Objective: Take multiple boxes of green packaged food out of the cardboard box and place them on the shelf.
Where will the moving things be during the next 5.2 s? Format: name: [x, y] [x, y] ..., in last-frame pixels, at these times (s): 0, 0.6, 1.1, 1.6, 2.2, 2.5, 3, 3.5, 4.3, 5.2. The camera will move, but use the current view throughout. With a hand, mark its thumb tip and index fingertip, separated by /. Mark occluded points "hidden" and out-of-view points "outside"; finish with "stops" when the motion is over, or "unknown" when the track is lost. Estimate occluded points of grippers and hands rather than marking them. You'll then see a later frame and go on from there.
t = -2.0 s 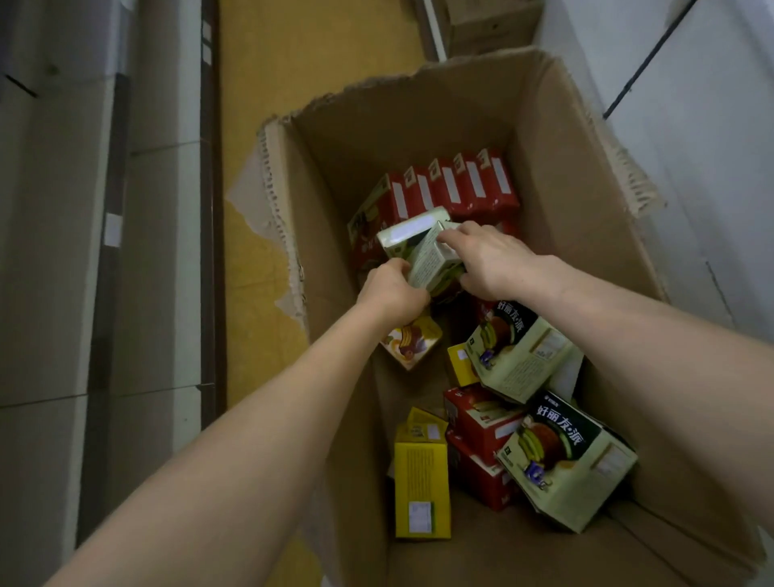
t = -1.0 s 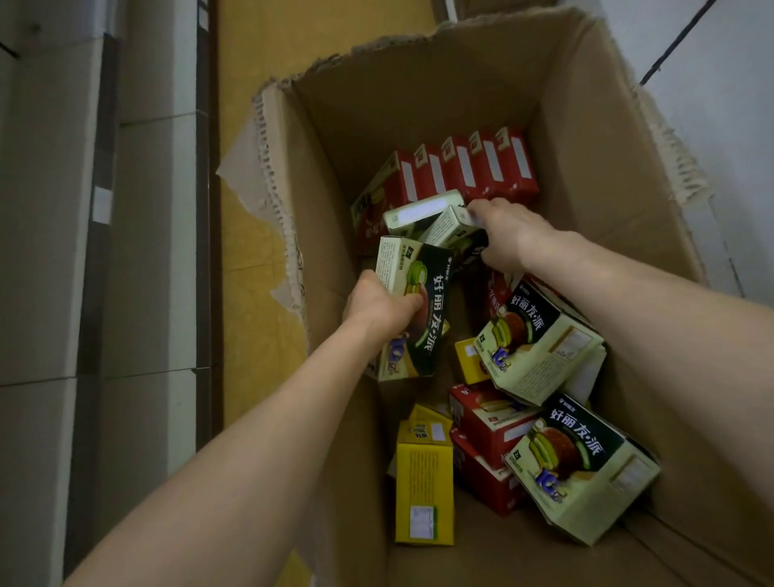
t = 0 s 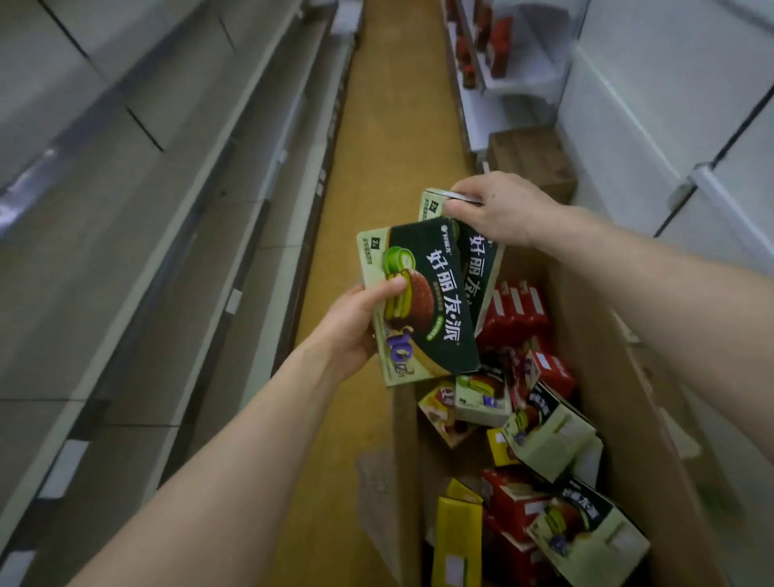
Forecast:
green Orion pie box: [420, 303] [97, 254] outside hidden hidden hidden hidden hidden hidden outside
green Orion pie box: [469, 252] [163, 226] outside hidden hidden hidden hidden outside hidden hidden
left hand: [410, 287]/[410, 284] outside/[39, 214] outside unknown
right hand: [439, 200]/[446, 210] [39, 115]/[87, 148] outside unknown

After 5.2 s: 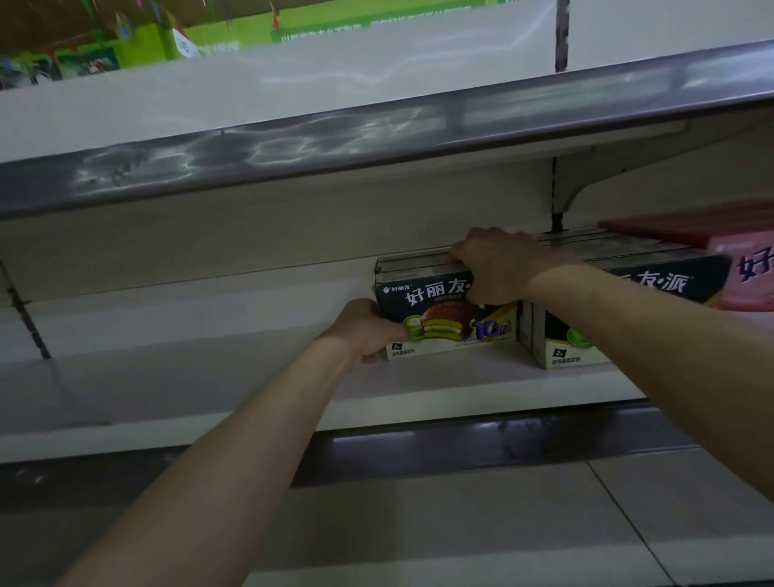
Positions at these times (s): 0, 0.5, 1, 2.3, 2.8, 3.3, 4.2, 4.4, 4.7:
green Orion pie box: [445, 312] [445, 311] [448, 313] [449, 308] [451, 305] [425, 312] hidden hidden hidden
left hand: [418, 333]/[403, 324] [421, 314]/[390, 267] [419, 313]/[392, 271] [431, 328]/[420, 244] [423, 322]/[415, 259] [438, 342]/[443, 311] unknown
right hand: [465, 292]/[453, 263] [472, 314]/[451, 257] [468, 313]/[458, 252] [479, 291]/[466, 239] [489, 292]/[477, 249] [489, 349]/[487, 326] unknown

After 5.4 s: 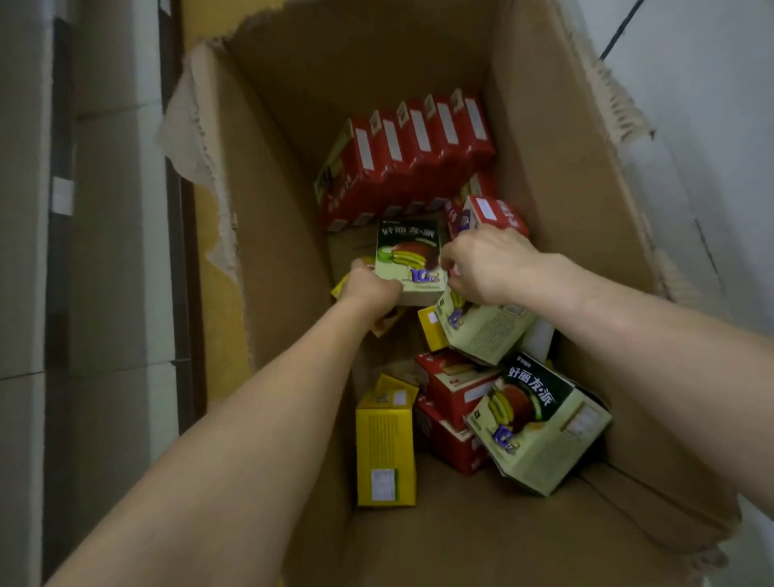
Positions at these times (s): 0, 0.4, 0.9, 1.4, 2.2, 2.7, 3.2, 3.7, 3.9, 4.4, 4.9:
green Orion pie box: [409, 260] [412, 259] [425, 219] [412, 259] [412, 282] [396, 281] [371, 198] outside outside hidden hidden
green Orion pie box: [539, 339] [539, 339] [539, 339] [539, 339] [524, 338] [498, 310] [482, 212] outside hidden hidden hidden
left hand: [398, 279]/[368, 265] [404, 277]/[388, 279] [402, 255]/[410, 246] [409, 268]/[413, 272] [412, 289]/[412, 294] [397, 289]/[396, 293] [359, 216]/[364, 214] [74, 27]/[134, 20] unknown
right hand: [452, 270]/[444, 263] [457, 272]/[444, 266] [435, 200]/[449, 201] [483, 241]/[465, 261] [495, 335]/[500, 308] [482, 329]/[488, 277] [473, 176]/[488, 144] outside unknown

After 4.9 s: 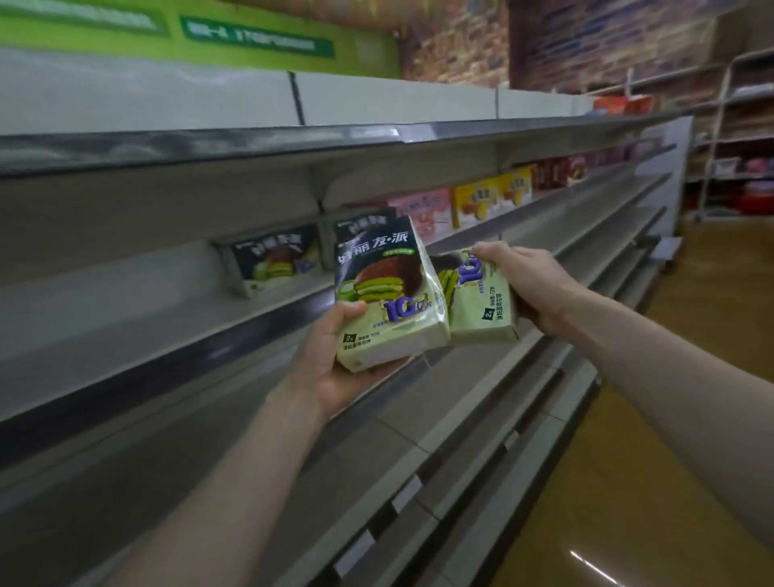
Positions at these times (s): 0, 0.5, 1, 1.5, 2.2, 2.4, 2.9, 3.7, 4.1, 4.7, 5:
green Orion pie box: [389, 292] [230, 266] [221, 243] [225, 246] [208, 239] [217, 234] [215, 228] [186, 282] [198, 275] [228, 243] [256, 241]
green Orion pie box: [472, 295] [317, 261] [307, 230] [316, 233] [302, 234] [306, 228] [288, 222] [287, 216] [298, 239] [322, 227] [322, 227]
left hand: [374, 310]/[393, 302] [223, 285]/[235, 277] [207, 247]/[227, 241] [214, 247]/[230, 244] [197, 236]/[215, 242] [203, 231]/[219, 238] [214, 229]/[219, 228] [180, 277]/[191, 278] [195, 270]/[203, 273] [223, 242]/[226, 241] [237, 240]/[250, 231]
right hand: [473, 249]/[469, 268] [335, 264]/[335, 262] [329, 235]/[326, 240] [320, 260]/[309, 220] [301, 241]/[298, 234] [289, 225]/[292, 224] [287, 201]/[289, 210] [260, 218]/[240, 203] [277, 241]/[247, 232] [253, 209]/[250, 212] [279, 214]/[260, 201]

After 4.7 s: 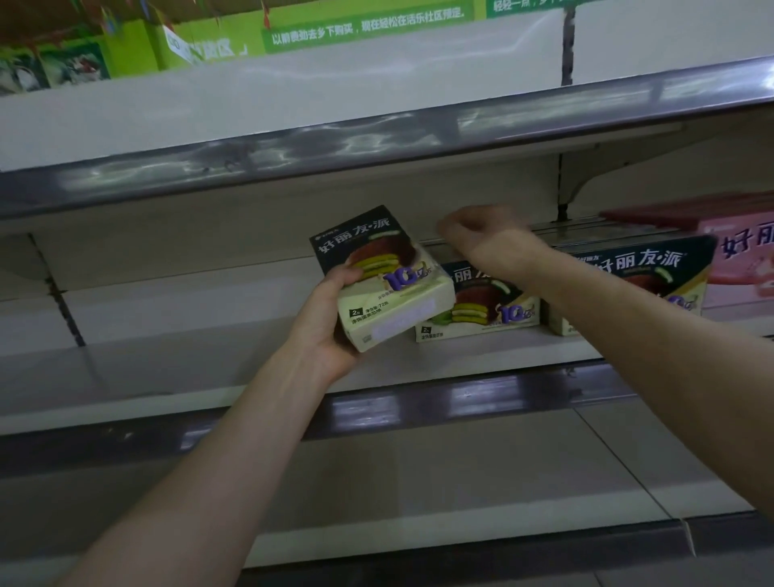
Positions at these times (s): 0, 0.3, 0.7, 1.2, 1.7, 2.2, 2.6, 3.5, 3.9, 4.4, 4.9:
green Orion pie box: [382, 277] [413, 282] [419, 284] [443, 260] [461, 292] [473, 307] [480, 303] [491, 298] [477, 304] [477, 304] hidden
left hand: [378, 274]/[385, 271] [395, 275]/[411, 266] [406, 269]/[425, 272] [400, 286]/[441, 295] [429, 312]/[411, 311] [452, 323]/[427, 303] [449, 321]/[409, 233] [467, 319]/[460, 252] [535, 345]/[531, 325] outside unknown
right hand: [433, 229]/[435, 230] [469, 239]/[451, 216] [475, 289]/[442, 207] [477, 230]/[453, 213] [482, 254]/[455, 232] [491, 273]/[468, 255] [500, 274]/[475, 252] [526, 282]/[506, 256] [571, 340]/[556, 325] outside unknown

